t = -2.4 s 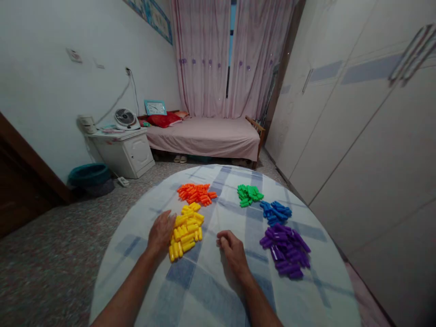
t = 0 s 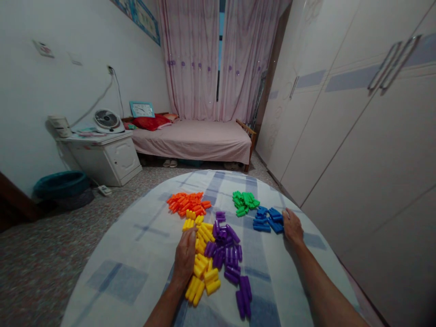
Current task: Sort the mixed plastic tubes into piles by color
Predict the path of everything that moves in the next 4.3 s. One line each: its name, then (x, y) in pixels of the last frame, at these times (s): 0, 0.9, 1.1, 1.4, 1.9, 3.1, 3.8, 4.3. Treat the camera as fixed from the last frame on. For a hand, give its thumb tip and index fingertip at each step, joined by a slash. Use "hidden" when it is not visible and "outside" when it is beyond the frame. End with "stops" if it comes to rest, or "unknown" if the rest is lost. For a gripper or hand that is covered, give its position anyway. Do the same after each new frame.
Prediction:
bunch of yellow plastic tubes: (203, 254) (203, 254) (202, 253) (202, 255) (200, 229) (200, 236) stops
bunch of purple plastic tubes: (228, 253) (224, 258) (225, 262) (224, 262) (218, 239) (221, 234) stops
bunch of blue plastic tubes: (268, 220) (229, 225) (229, 230) (229, 230) (234, 222) (237, 235) stops
bunch of orange plastic tubes: (188, 203) (188, 203) (188, 203) (188, 203) (188, 203) (191, 204) (201, 203) (203, 210)
left hand: (194, 233)/(199, 229) (195, 234)/(200, 230) (202, 267)/(199, 239) (203, 317)/(202, 257) (214, 234)/(212, 217) (182, 191)/(182, 192) (215, 212)/(217, 205) (201, 193)/(198, 190)
right hand: (284, 211)/(284, 208) (238, 228)/(236, 218) (247, 279)/(249, 241) (236, 317)/(238, 258) (221, 236)/(224, 223) (255, 226)/(253, 222) (251, 227)/(249, 224) (251, 227)/(247, 224)

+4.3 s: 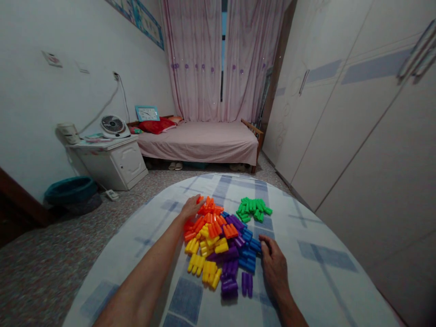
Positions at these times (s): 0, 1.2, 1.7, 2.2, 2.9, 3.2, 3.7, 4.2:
bunch of green plastic tubes: (253, 209) (253, 209) (253, 209) (249, 209) (237, 217) (241, 218) (237, 215) (227, 211)
left hand: (206, 200)/(203, 196) (195, 224)/(196, 217) (193, 228)/(196, 222) stops
right hand: (263, 242)/(259, 237) (263, 244)/(257, 238) (269, 220)/(266, 215) (248, 196)/(250, 196) (227, 215)/(223, 215) (252, 205)/(250, 200) (245, 209)/(241, 207) (220, 220)/(215, 216)

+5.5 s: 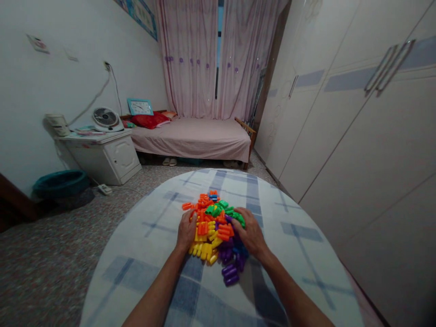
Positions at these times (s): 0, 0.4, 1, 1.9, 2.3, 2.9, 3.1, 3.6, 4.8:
heap of mixed plastic tubes: hidden hidden (222, 228) (221, 224) (221, 221) (221, 220) (221, 220) (219, 221) (218, 214)
left hand: (195, 214)/(196, 211) (207, 226)/(198, 216) (214, 219)/(212, 212) (219, 266)/(219, 240) (221, 217)/(217, 205) (197, 212)/(197, 205) (206, 208)/(200, 202) (205, 208)/(208, 204) (215, 216)/(216, 201)
right hand: (235, 222)/(233, 214) (245, 229)/(242, 225) (228, 219)/(228, 210) (231, 268)/(228, 239) (224, 222)/(225, 207) (249, 215)/(251, 208) (243, 213)/(243, 206) (216, 209)/(216, 198) (221, 219)/(225, 205)

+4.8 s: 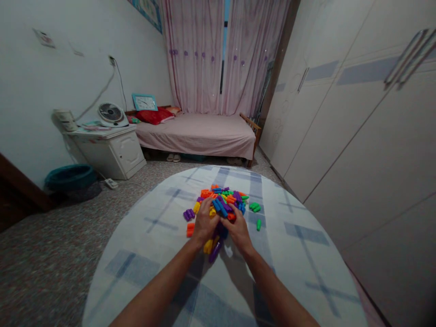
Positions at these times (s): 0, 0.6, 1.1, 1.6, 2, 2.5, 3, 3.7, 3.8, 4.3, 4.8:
heap of mixed plastic tubes: (219, 213) (220, 214) (221, 219) (222, 218) (222, 221) (225, 230) stops
left hand: (216, 215)/(218, 200) (194, 206)/(194, 200) (205, 202)/(208, 200) (208, 187)/(210, 185) (218, 189)/(221, 194) (192, 208)/(192, 204) (205, 245)/(197, 224) (199, 273)/(199, 260) (200, 273)/(201, 261) stops
right hand: (222, 218)/(227, 204) (253, 202)/(253, 196) (239, 203)/(236, 198) (235, 189)/(233, 187) (230, 195)/(227, 191) (263, 215)/(261, 208) (267, 238)/(268, 227) (262, 244)/(262, 230) (262, 244)/(263, 230) (263, 244)/(262, 231) (261, 248)/(259, 231)

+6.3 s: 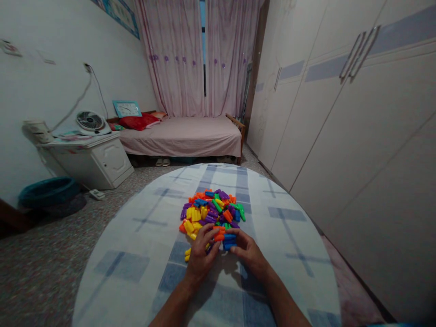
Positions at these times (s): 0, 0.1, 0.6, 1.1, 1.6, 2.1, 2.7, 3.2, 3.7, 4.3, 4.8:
orange plastic tube piece: (219, 234) (217, 234) (193, 224) (186, 224) stops
blue plastic tube piece: (230, 240) (226, 239) (262, 214) (266, 216) (254, 219) stops
blue plastic tube piece: hidden hidden hidden hidden hidden (238, 219) (273, 214) (264, 216) stops
blue plastic tube piece: (228, 242) (228, 242) (228, 242) (228, 242) (228, 242) (228, 242) (228, 242) (228, 242) (228, 243) (244, 219) (274, 218)
left hand: (218, 243)/(219, 230) (215, 241)/(216, 232) (193, 229)/(191, 220) (185, 226)/(183, 218) (185, 226)/(186, 219) stops
right hand: (230, 249)/(227, 233) (229, 249)/(226, 233) (260, 215)/(261, 207) (262, 216)/(263, 206) (238, 220)/(236, 211) (241, 221)/(236, 215) (271, 214)/(274, 206) (239, 229)/(237, 224) (231, 240)/(227, 236) (250, 219)/(250, 215) (278, 218)/(278, 216)

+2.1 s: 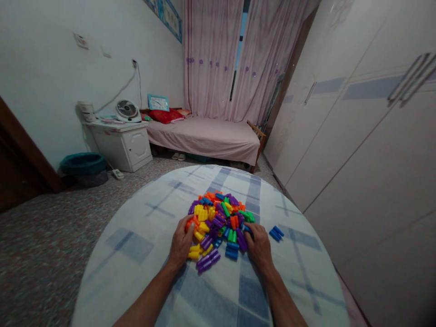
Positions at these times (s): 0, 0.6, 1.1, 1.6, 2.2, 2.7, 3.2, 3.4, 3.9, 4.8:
blue plastic tube piece: (246, 229) (284, 233) (275, 233) stops
blue plastic tube piece: (232, 251) (232, 251) (232, 251) (231, 250) (253, 230) (284, 237) stops
blue plastic tube piece: hidden hidden hidden hidden hidden hidden hidden hidden (228, 235) (288, 229)
right hand: (248, 231)/(244, 224) (282, 233)/(286, 224) (245, 239)/(244, 233) (235, 248)/(232, 243) (259, 232)/(259, 227) (289, 238)/(289, 237) (243, 236)/(241, 232) (229, 243)/(226, 233) (227, 242)/(226, 234) (284, 228)/(292, 226)

